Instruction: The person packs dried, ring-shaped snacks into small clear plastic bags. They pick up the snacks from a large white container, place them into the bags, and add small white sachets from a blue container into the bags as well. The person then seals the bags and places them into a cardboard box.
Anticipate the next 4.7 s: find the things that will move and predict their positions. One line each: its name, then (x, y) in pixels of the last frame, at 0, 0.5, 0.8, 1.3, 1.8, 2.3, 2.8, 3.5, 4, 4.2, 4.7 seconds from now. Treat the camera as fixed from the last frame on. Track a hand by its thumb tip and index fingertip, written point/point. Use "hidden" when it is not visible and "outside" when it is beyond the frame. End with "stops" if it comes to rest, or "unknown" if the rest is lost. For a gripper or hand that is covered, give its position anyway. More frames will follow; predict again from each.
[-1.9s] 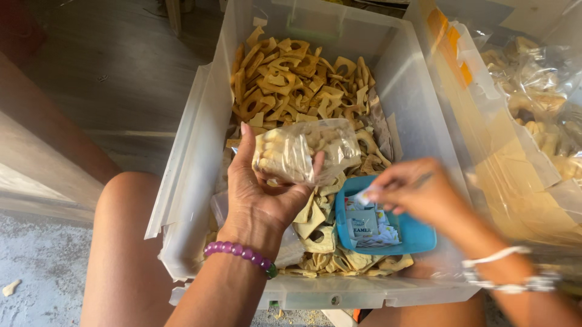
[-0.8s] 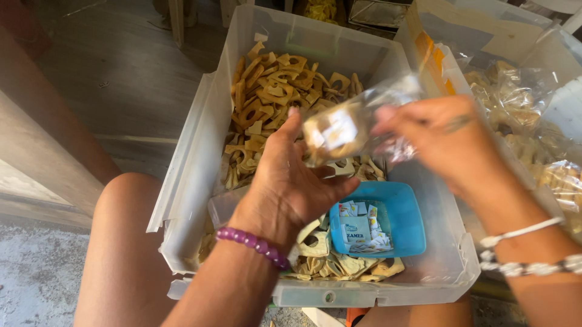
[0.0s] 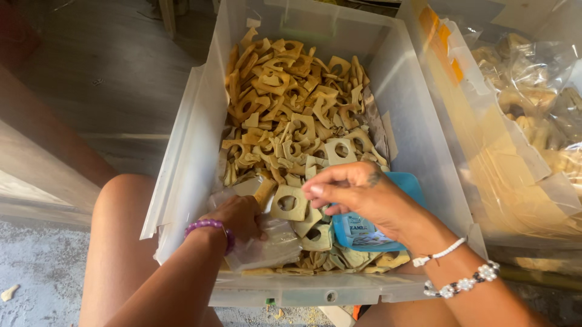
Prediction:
small clear plastic bag: (255, 213) (326, 172) (314, 151) (360, 154) (339, 154) (385, 124) (307, 154) (279, 117) (282, 141) (280, 138) (274, 141)
left hand: (267, 240)/(260, 228) (333, 216)/(309, 187) (316, 110)/(319, 113) (353, 107)/(343, 124) (304, 51)/(323, 106) (319, 91)/(321, 74) (322, 83)/(347, 81) (286, 112)/(290, 118) (282, 136)/(291, 139) (283, 132)/(290, 137) (274, 130)/(285, 137)
right hand: (315, 190)/(306, 191) (333, 142)/(330, 140) (353, 138)/(347, 128) (356, 120)/(348, 110) (414, 75)/(389, 130) (390, 103)/(390, 93) (426, 135)/(376, 138) (334, 192)/(310, 174) (279, 71)/(275, 52) (269, 76)/(264, 61) (274, 88)/(266, 76)

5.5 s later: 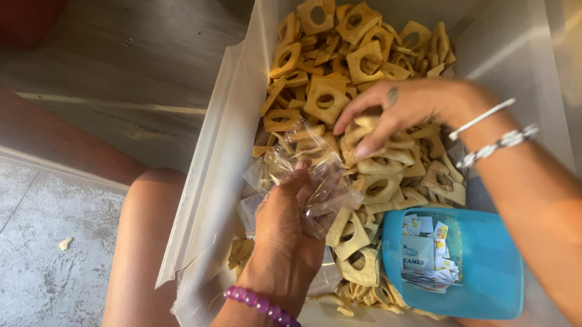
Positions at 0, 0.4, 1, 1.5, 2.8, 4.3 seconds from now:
small clear plastic bag: (305, 171) (319, 166) (316, 169) (310, 167) (279, 174) (288, 190)
left hand: (299, 161)/(313, 162) (312, 157)/(324, 153) (312, 160)/(323, 161) (308, 161)/(320, 156) (266, 161)/(277, 153) (279, 184)/(293, 174)
right hand: (361, 157)/(341, 132) (350, 57)/(348, 49) (337, 48)/(344, 43) (326, 52)/(337, 51) (423, 86)/(406, 65) (402, 155)/(400, 164)

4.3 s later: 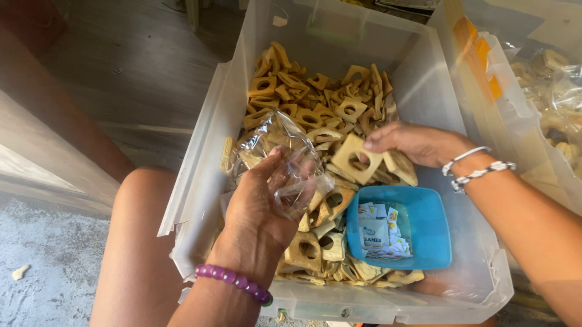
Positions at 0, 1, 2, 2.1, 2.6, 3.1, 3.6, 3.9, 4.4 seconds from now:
small clear plastic bag: (280, 159) (288, 161) (282, 166) (282, 164) (281, 129) (287, 97) (316, 71) (343, 55) (343, 85)
small stack of square ring-shaped snacks: (357, 160) (375, 144) (340, 154) (342, 155) (354, 117) (342, 135) (327, 79) (346, 49) (319, 83)
left hand: (275, 151)/(284, 149) (281, 156)/(289, 153) (280, 159)/(287, 155) (278, 159)/(286, 154) (256, 119)/(277, 119) (266, 85)/(287, 87) (369, 80)/(352, 79) (391, 84)/(357, 91) (303, 15)/(349, 41)
right hand: (363, 150)/(362, 159) (384, 139)/(361, 128) (337, 148)/(324, 144) (339, 149)/(325, 144) (368, 116)/(363, 98) (365, 148)/(359, 142) (361, 115)/(357, 114) (376, 73)/(371, 67) (351, 113)/(366, 74)

